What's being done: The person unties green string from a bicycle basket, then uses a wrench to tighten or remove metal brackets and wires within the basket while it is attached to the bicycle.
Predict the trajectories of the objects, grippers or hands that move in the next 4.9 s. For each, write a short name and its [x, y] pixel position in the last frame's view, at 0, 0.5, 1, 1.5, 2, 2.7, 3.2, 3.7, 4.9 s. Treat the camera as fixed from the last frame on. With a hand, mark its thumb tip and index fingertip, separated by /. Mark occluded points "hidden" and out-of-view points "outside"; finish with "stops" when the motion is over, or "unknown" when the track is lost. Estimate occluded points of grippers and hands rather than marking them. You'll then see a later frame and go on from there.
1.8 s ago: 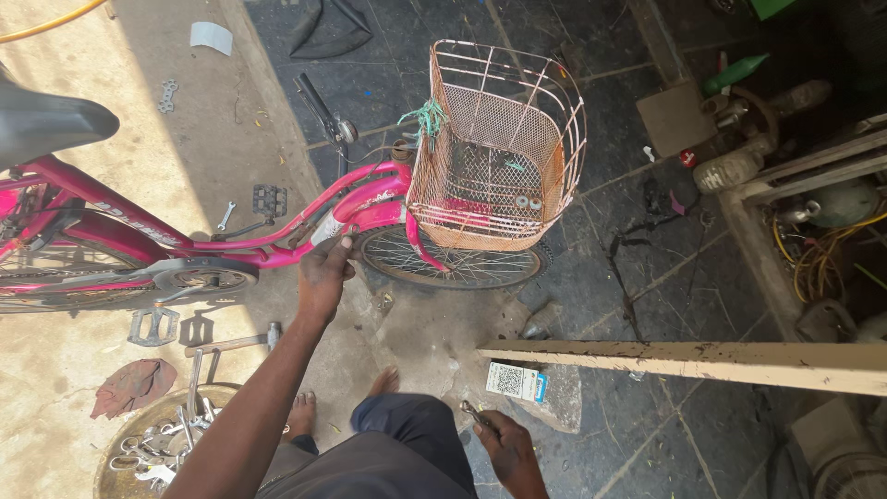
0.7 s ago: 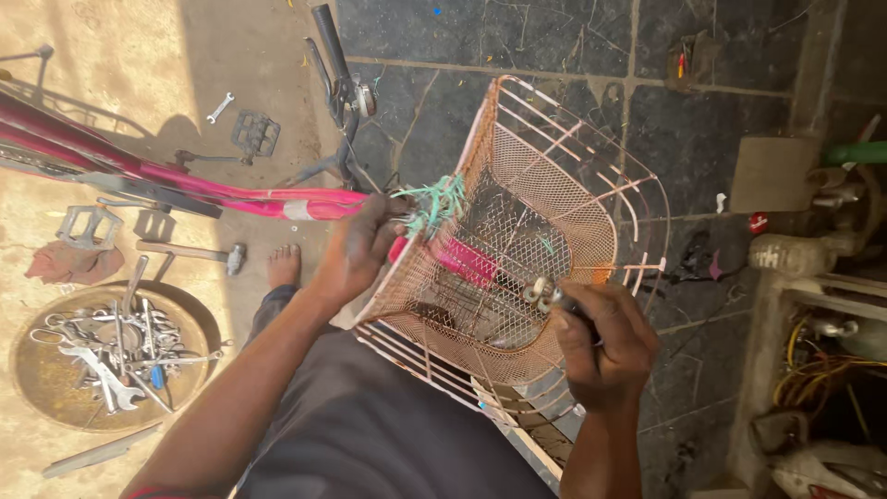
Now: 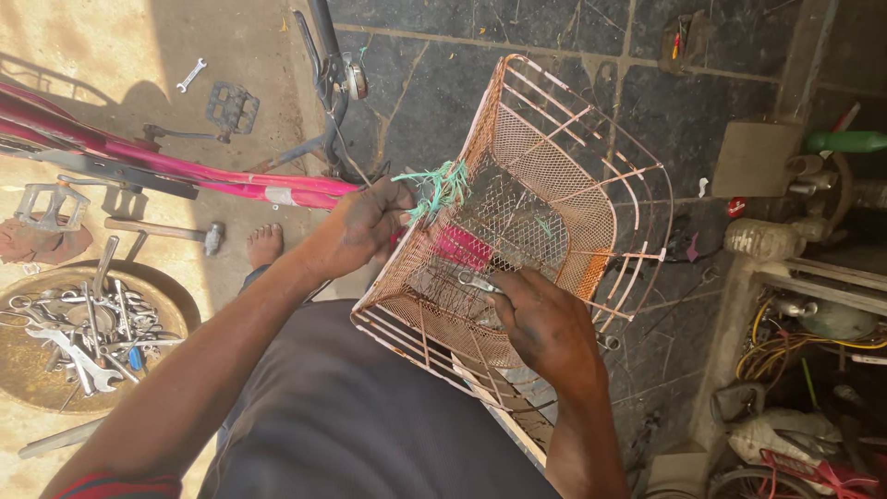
pink wire bicycle basket: [513, 238] [549, 235] [549, 234] [544, 236] [549, 240] [548, 245] [547, 241] [541, 248] [528, 257]
silver ring wrench: [534, 308] [469, 316] [480, 316] [483, 323] [485, 327] [488, 323] [483, 320] [450, 307] [482, 225]
dark offset ring wrench: [340, 270] [448, 244] [448, 245] [372, 319] [297, 391] [380, 314] [437, 261] [428, 254] [375, 306]
left hand: [403, 213]/[406, 214] [447, 252]/[456, 220] [448, 261]/[456, 241] [378, 249]/[381, 220] [225, 360]/[280, 312] [379, 289]/[390, 273] [426, 274]/[434, 246] [431, 253]/[439, 240] [426, 292]/[422, 232]
right hand: [489, 298]/[495, 277] [448, 334]/[477, 258] [453, 342]/[474, 263] [459, 357]/[475, 269] [459, 361]/[477, 276] [460, 365]/[478, 279] [459, 359]/[481, 278] [429, 334]/[451, 267] [481, 240]/[489, 219]

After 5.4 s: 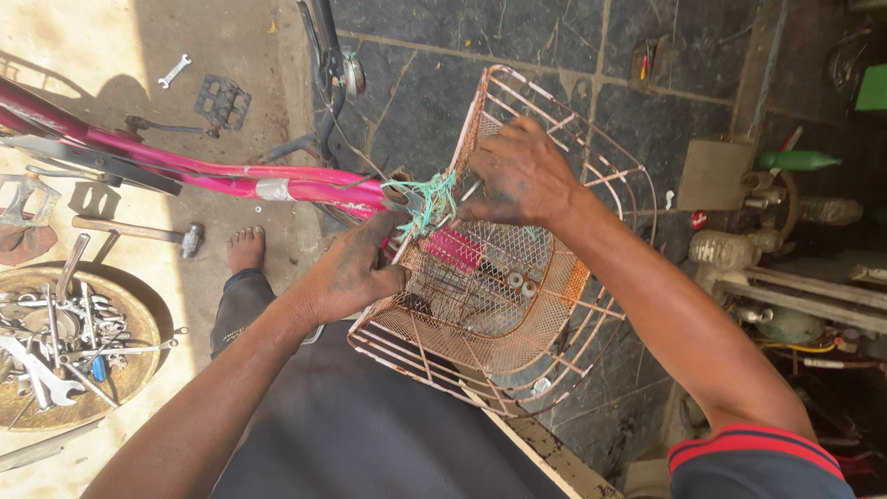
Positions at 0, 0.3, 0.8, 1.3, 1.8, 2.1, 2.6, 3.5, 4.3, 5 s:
pink wire bicycle basket: [506, 247] [499, 251] [499, 237] [506, 233] [505, 229] [511, 231] [507, 225] [504, 225] [506, 231] [508, 234]
silver ring wrench: [474, 189] [472, 191] [384, 313] [383, 314] [445, 308] [524, 202] [494, 159] [424, 298] [475, 146] [481, 159]
dark offset ring wrench: [349, 294] hidden hidden hidden hidden [348, 281] [350, 275] [338, 256] [347, 268] [346, 270]
left hand: [397, 273]/[400, 210] [403, 268]/[399, 217] [406, 264]/[403, 210] [405, 252]/[397, 204] [404, 253]/[398, 204] [407, 247]/[406, 197] [402, 242]/[398, 197] [394, 236]/[386, 177] [398, 250]/[406, 193] [406, 254]/[401, 194]
right hand: [469, 220]/[488, 181] [460, 219]/[480, 173] [430, 343]/[435, 307] [396, 331]/[375, 305] [438, 298]/[435, 296] [519, 196]/[509, 188] [486, 130]/[492, 135] [407, 292]/[421, 279] [489, 113]/[479, 128] [503, 123]/[495, 134]

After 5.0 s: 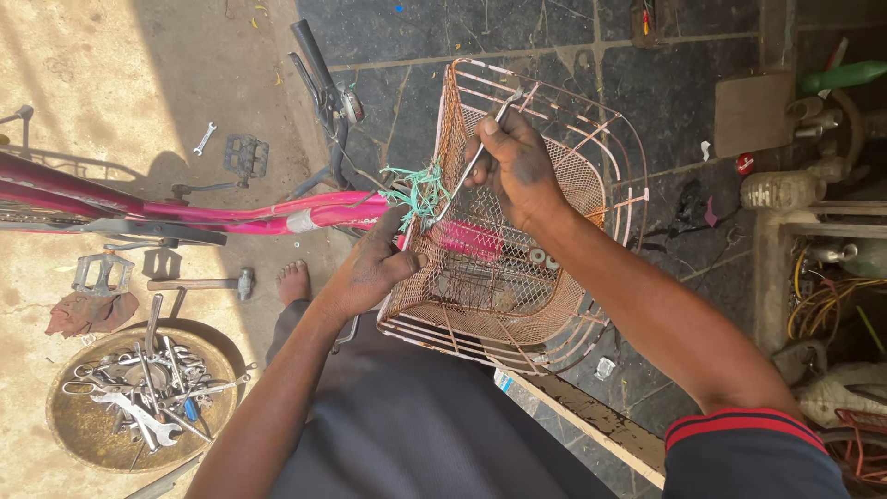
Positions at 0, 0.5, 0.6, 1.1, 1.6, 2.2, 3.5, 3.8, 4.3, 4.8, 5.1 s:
pink wire bicycle basket: [516, 222] [517, 218] [516, 215] [518, 216] [519, 210] [503, 226] [511, 227] [511, 228] [518, 223] [516, 193] [517, 194]
silver ring wrench: [475, 157] [406, 324] [465, 278] [458, 213] [487, 197] [522, 233] [509, 221] [498, 221] [485, 220] [463, 209] [515, 156]
dark offset ring wrench: [371, 284] [371, 284] [372, 278] [385, 277] [418, 295] [422, 245] [426, 250] [437, 240] [454, 235] [432, 251] [417, 261]
left hand: [422, 259]/[409, 205] [420, 260]/[406, 207] [421, 261]/[408, 210] [408, 223]/[412, 222] [438, 220]/[446, 215] [420, 245]/[426, 232] [420, 257]/[411, 238] [427, 243]/[423, 242] [462, 246]/[452, 242] [439, 267]/[419, 204] [428, 265]/[413, 203]
right hand: [488, 119]/[483, 130] [415, 326]/[417, 319] [442, 270]/[447, 264] [440, 224]/[449, 235] [459, 218]/[472, 230] [492, 233]/[488, 232] [485, 230]/[488, 238] [481, 233]/[480, 242] [468, 234]/[474, 243] [453, 224]/[463, 229] [501, 152]/[515, 170]

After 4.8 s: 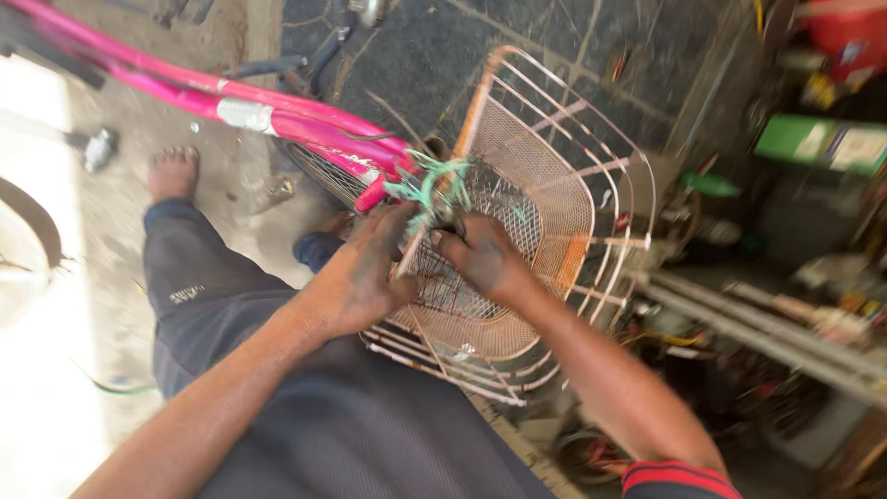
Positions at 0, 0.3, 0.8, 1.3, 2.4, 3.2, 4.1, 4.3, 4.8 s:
silver ring wrench: [449, 222] [528, 195] [500, 180] [483, 157] [486, 163] [499, 179] [487, 206] [501, 166] [451, 240]
dark offset ring wrench: [395, 251] [379, 259] [347, 276] [344, 275] [343, 275] [345, 277] hidden hidden hidden
left hand: [412, 283]/[409, 201] [395, 272]/[399, 195] [392, 271]/[399, 194] [395, 272]/[400, 195] [392, 274]/[388, 193] [397, 274]/[397, 192] [391, 274]/[389, 191] [395, 275]/[389, 188] [403, 278]/[391, 200]
right hand: [434, 235]/[438, 241] [520, 187]/[519, 206] [503, 176]/[499, 166] [495, 132]/[484, 139] [502, 142]/[496, 148] [509, 156]/[502, 162] [488, 201]/[484, 201] [515, 139]/[507, 147] [440, 244]/[446, 228]

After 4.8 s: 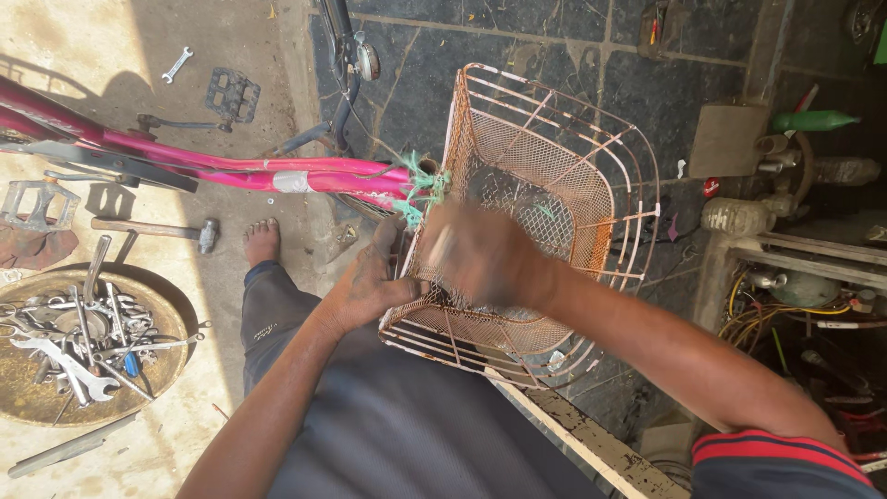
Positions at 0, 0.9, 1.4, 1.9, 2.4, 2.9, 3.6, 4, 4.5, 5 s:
pink wire bicycle basket: [524, 229] [512, 235] [506, 232] [506, 234] [508, 231] [508, 235] [512, 236] [513, 228] stops
silver ring wrench: [442, 247] [445, 213] [444, 214] [443, 216] [444, 216] [444, 221] [446, 223] [446, 194] [460, 151] [441, 205]
dark offset ring wrench: hidden [392, 230] [372, 221] [394, 221] [389, 220] [383, 227] [387, 227] [383, 223] stops
left hand: [423, 289]/[405, 221] [412, 231]/[403, 218] [393, 226]/[397, 217] [413, 217]/[412, 219] [410, 218]/[409, 222] [405, 224]/[413, 223] [408, 222]/[411, 218] [404, 228]/[412, 222] [400, 217]/[407, 227] [404, 217]/[411, 225]
right hand: [432, 252]/[435, 237] [437, 233]/[424, 152] [447, 226]/[424, 154] [431, 221]/[420, 155] [433, 224]/[420, 158] [436, 224]/[421, 158] [431, 226]/[420, 163] [436, 218]/[415, 164] [454, 164]/[438, 117] [436, 229]/[452, 210]

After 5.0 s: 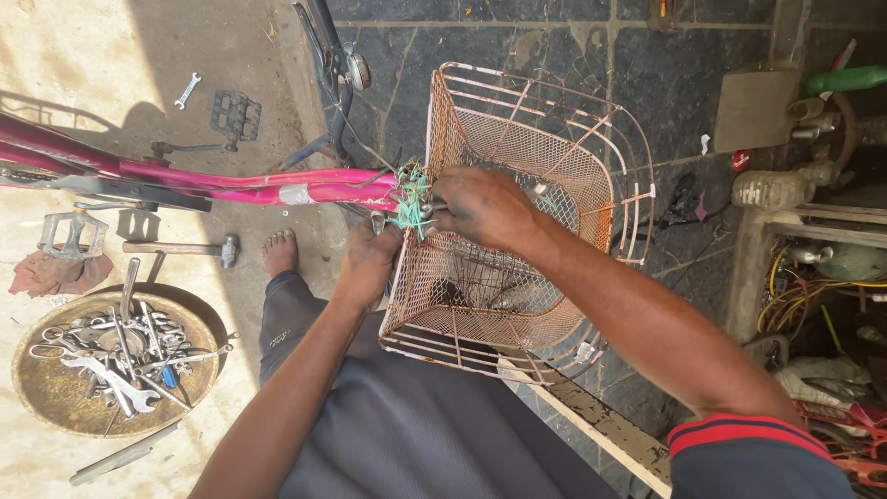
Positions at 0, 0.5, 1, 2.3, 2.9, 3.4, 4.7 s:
pink wire bicycle basket: [520, 225] [518, 231] [528, 233] [521, 216] [530, 223] [522, 239] [528, 242]
silver ring wrench: [438, 208] [444, 208] [504, 257] [428, 269] [404, 299] [382, 305] [390, 307]
dark offset ring wrench: [380, 223] [383, 225] [428, 255] [320, 248] [314, 257] [313, 254] [331, 255]
left hand: [404, 221]/[412, 229] [404, 231]/[409, 223] [436, 268]/[450, 243] [294, 216]/[337, 199] [341, 223]/[379, 214] [383, 221]/[390, 211] [410, 252]/[405, 203]
right hand: [434, 232]/[449, 212] [438, 229]/[442, 202] [473, 281]/[479, 223] [405, 278]/[416, 239] [393, 315]/[400, 253] [384, 317]/[425, 231] [385, 322]/[412, 238]

